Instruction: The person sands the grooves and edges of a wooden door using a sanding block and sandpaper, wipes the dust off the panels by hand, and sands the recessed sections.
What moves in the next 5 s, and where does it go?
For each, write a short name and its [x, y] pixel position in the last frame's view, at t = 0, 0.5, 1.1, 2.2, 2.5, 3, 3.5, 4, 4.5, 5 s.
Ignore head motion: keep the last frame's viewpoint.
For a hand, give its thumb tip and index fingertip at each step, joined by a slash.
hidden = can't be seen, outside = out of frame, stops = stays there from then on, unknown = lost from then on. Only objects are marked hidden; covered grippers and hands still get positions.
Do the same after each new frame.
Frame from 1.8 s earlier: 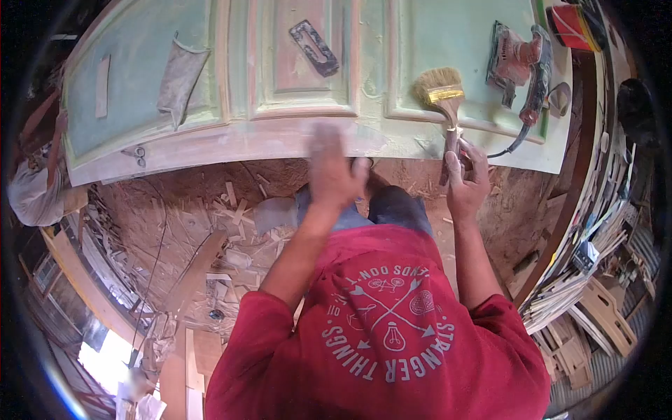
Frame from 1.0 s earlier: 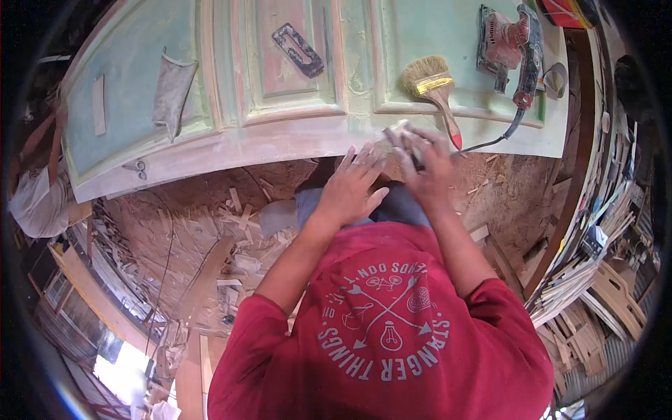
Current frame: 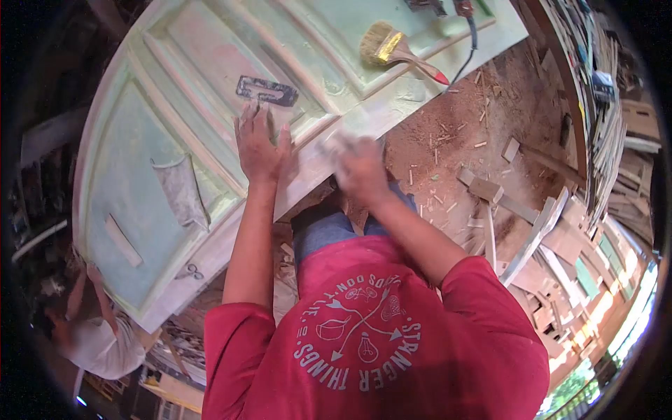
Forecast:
sanding block wrapped in sandpaper: [342, 153] [336, 170] [357, 122] [352, 130] [335, 148] [350, 131] [369, 119] [351, 134] [333, 145] [357, 126]
wide paintbrush with red-tipped handle: [394, 49] [394, 49] [400, 36] stops
left hand: [283, 125]/[266, 106] [330, 166]/[327, 140] [364, 134]/[365, 119] [353, 151]/[362, 124] [348, 185]/[343, 137] [367, 176]/[364, 122] [379, 162]/[381, 109] [363, 177]/[363, 125] [347, 186]/[346, 134] [370, 164]/[368, 113]
right hand: [339, 158]/[333, 146] [351, 148]/[335, 151] [405, 55]/[432, 44] stops

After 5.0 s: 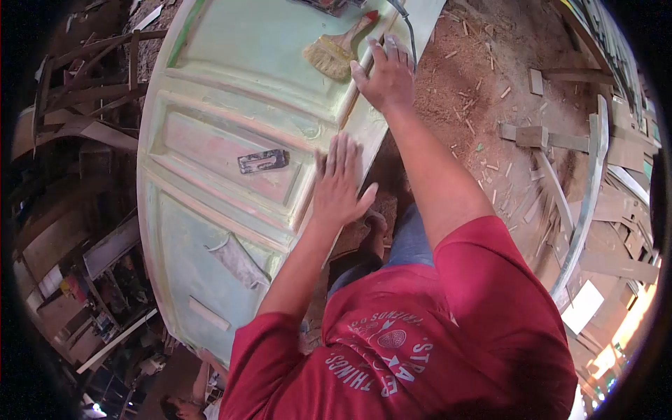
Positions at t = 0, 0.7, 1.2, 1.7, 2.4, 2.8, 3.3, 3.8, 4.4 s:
sanding block wrapped in sandpaper: [344, 156] [342, 175] [354, 148] [348, 154] [348, 147] [347, 148] [347, 150] [342, 179] [347, 155]
left hand: [374, 185]/[347, 140] [369, 206]/[350, 161] [378, 182]/[364, 136] [373, 187]/[354, 139] [374, 183]/[352, 135] [373, 181]/[349, 135] [375, 183]/[351, 136] [368, 207]/[346, 162] [372, 180]/[350, 137]

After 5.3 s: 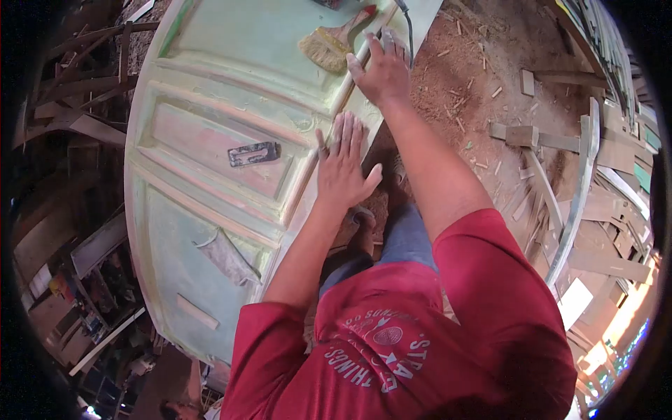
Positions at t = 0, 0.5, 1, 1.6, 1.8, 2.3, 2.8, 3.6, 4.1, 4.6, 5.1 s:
sanding block wrapped in sandpaper: [349, 134] [337, 167] [334, 175] [345, 140] [340, 175] [343, 151] [341, 143] [338, 147] [341, 155] [323, 131] [299, 130]
left hand: [378, 167]/[354, 119] [365, 195]/[341, 150] [365, 200]/[340, 157] [376, 169]/[351, 123] [370, 202]/[344, 157] [372, 179]/[346, 135] [370, 171]/[343, 126] [359, 160]/[336, 130] [330, 157]/[323, 145] [305, 177]/[295, 173] [188, 184]/[172, 189]
right hand: [350, 57]/[368, 31] [350, 57]/[368, 31] [350, 56]/[368, 30] [350, 56]/[368, 31] [350, 56]/[369, 30] [349, 58]/[368, 33] [349, 57]/[368, 31] [350, 56]/[370, 30] [358, 114]/[356, 88] [329, 142]/[316, 124] [307, 149]/[292, 125]

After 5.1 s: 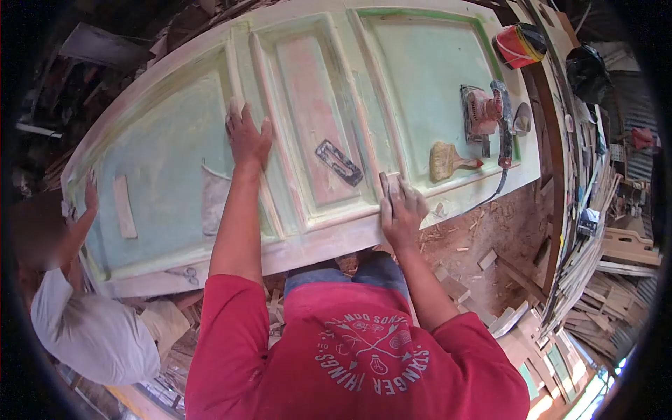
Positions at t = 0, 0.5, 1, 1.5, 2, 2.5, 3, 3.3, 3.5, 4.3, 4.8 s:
sanding block wrapped in sandpaper: [392, 190] [354, 55] [388, 164] [384, 145] [349, 39] [343, 25] [373, 108] [342, 21] [382, 145] [385, 158] [382, 140]
right hand: [382, 204]/[392, 183] [317, 68]/[345, 35] [356, 197]/[382, 153] [353, 175]/[376, 130] [315, 58]/[342, 23] [312, 45]/[337, 11] [342, 143]/[365, 95] [310, 42]/[335, 6] [351, 179]/[375, 131] [358, 196]/[380, 145] [356, 177]/[377, 129]

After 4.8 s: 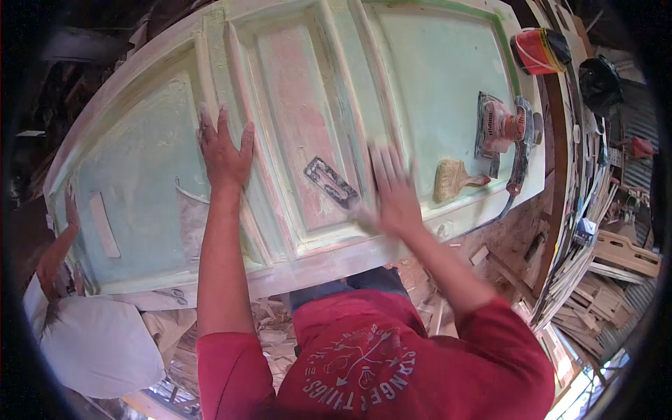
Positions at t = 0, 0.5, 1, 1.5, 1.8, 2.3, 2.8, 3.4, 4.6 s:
sanding block wrapped in sandpaper: [384, 162] [352, 40] [349, 35] [379, 142] [339, 8] [339, 7] [359, 74] [368, 113] [381, 160]
right hand: [352, 204]/[378, 148] [311, 70]/[344, 20] [310, 68]/[343, 15] [349, 191]/[374, 128] [298, 30]/outside [304, 32]/outside [327, 114]/[354, 53] [338, 158]/[363, 93] [349, 203]/[376, 141]

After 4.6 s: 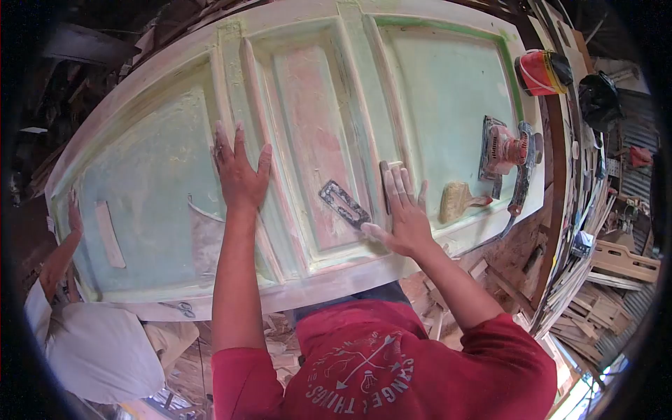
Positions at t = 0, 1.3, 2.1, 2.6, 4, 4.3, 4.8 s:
sanding block wrapped in sandpaper: [394, 185] [400, 228] [394, 176] [402, 249] [392, 179] [373, 92] [365, 67]
right hand: [362, 225]/[390, 167] [371, 258]/[394, 213] [359, 215]/[389, 159] [375, 281]/[396, 235] [361, 217]/[388, 160] [333, 124]/[367, 72] [324, 96]/[357, 48]

